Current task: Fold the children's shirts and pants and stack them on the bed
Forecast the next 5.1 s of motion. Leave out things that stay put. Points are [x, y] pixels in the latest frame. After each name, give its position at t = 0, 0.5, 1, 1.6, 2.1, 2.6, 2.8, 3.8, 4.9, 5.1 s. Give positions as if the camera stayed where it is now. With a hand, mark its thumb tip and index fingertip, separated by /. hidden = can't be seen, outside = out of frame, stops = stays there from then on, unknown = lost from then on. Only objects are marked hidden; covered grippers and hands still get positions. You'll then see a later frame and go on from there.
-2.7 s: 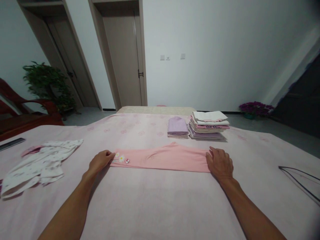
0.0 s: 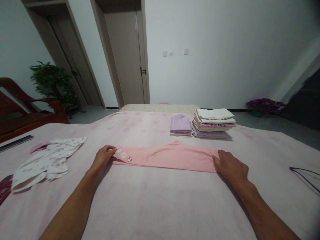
left hand: [117, 150]/[115, 149] [118, 153]/[117, 148] [117, 153]/[116, 147] [115, 158]/[115, 154] [132, 156]/[134, 155] [130, 155]/[132, 154] stops
right hand: [215, 156]/[219, 156] [215, 157]/[219, 152] [217, 155]/[218, 148] [222, 154]/[223, 151] [222, 153]/[220, 157] unknown

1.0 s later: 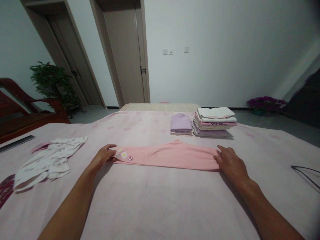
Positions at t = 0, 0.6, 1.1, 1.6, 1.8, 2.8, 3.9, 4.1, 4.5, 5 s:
left hand: [118, 153]/[117, 146] [115, 157]/[115, 153] [133, 155]/[135, 154] [131, 154]/[132, 154] stops
right hand: [218, 154]/[219, 147] [223, 153]/[224, 150] [223, 152]/[221, 156] unknown

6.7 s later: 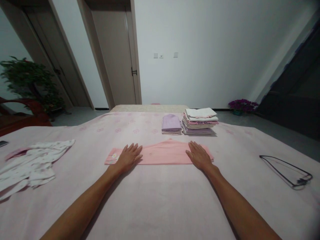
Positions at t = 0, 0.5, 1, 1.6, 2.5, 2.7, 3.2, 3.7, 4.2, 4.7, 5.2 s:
left hand: [141, 158]/[143, 149] [128, 154]/[130, 147] [128, 152]/[129, 147] [148, 163]/[147, 165] [147, 165]/[147, 166] [147, 164]/[146, 166] [145, 162]/[145, 164] [145, 162]/[145, 164] [145, 162]/[145, 164] [145, 162]/[145, 164] [136, 154]/[138, 152]
right hand: [188, 152]/[190, 144] [187, 152]/[190, 144] [190, 151]/[188, 147] [176, 162]/[177, 166] [177, 164]/[177, 167] [179, 160]/[178, 161] [204, 149]/[207, 145] [208, 149]/[208, 144] [208, 149]/[210, 146] [200, 152]/[202, 144] [188, 155]/[188, 146]

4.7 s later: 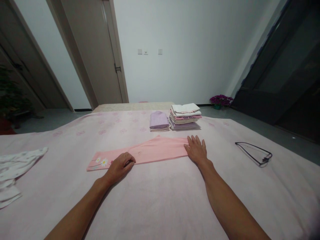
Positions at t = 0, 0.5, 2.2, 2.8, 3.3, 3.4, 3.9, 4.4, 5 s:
pink children's pants with daisy print: [147, 151] [149, 151] [150, 151] [160, 148] [159, 148] [159, 149] [160, 148] [161, 148] [162, 145]
left hand: [133, 162]/[134, 164] [123, 155]/[125, 152] [105, 153]/[103, 154] [130, 169]/[133, 158] [125, 173]/[127, 172] [125, 172]/[127, 172] [125, 161]/[125, 163] [135, 164]/[135, 159] [140, 158]/[144, 146]
right hand: [187, 145]/[188, 138] [176, 149]/[175, 140] [177, 148]/[176, 142] [142, 156]/[138, 153] [137, 159]/[134, 157] [137, 159]/[134, 158] [140, 156]/[137, 152] [138, 153]/[137, 145] [163, 132]/[161, 122]

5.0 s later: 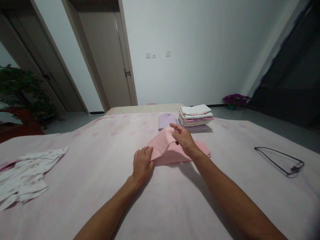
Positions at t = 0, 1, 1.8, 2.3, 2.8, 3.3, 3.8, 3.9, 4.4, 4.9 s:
pink children's pants with daisy print: [171, 148] [180, 151] [180, 152] [178, 152] [157, 153] stops
left hand: [149, 161]/[153, 149] [162, 162]/[167, 158] [157, 154]/[157, 149] [159, 144]/[157, 146] [139, 144]/[136, 142] [158, 152]/[159, 146] [150, 149]/[148, 141] [148, 148]/[146, 141] [147, 150]/[147, 143] [155, 161]/[155, 151]
right hand: [172, 135]/[170, 125] [203, 148]/[197, 141] [203, 145]/[206, 141] [197, 144]/[202, 145] [177, 145]/[179, 139] [169, 151]/[167, 143] [172, 155]/[171, 145] [175, 152]/[172, 144] [178, 149]/[175, 142] [185, 154]/[180, 151]

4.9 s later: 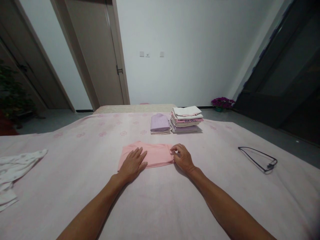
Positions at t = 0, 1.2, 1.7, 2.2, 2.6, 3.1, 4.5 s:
pink children's pants with daisy print: [151, 155] [151, 155] [145, 156] [145, 156] [145, 156] [145, 156] [158, 149]
left hand: [146, 163]/[146, 152] [147, 169]/[151, 158] [146, 173]/[151, 159] [123, 159]/[124, 152] [141, 152]/[143, 148] [131, 153]/[129, 144] [156, 149]/[159, 149]
right hand: [176, 155]/[172, 152] [179, 163]/[175, 163] [160, 164]/[157, 152] [164, 162]/[162, 153] [151, 156]/[148, 150] [156, 154]/[157, 145] [158, 147]/[156, 147]

